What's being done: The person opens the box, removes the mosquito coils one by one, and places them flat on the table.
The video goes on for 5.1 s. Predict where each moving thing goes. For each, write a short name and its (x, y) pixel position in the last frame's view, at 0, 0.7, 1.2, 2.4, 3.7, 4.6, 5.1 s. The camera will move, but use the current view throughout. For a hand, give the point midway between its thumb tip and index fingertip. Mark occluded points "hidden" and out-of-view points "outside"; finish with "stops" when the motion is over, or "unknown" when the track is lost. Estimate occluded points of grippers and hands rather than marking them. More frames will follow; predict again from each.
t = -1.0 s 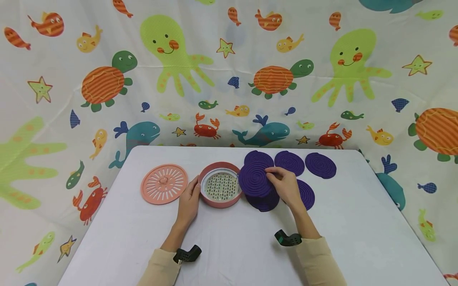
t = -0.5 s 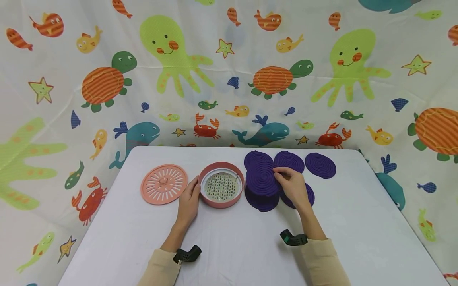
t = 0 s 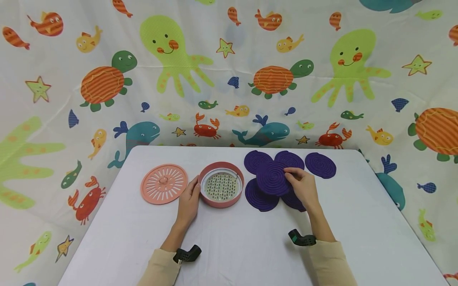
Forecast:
purple mosquito coil: (274, 178) (292, 177) (306, 177) (329, 184) (333, 195) stops
right hand: (282, 173) (301, 172) (317, 173) (340, 182) (347, 192) stops

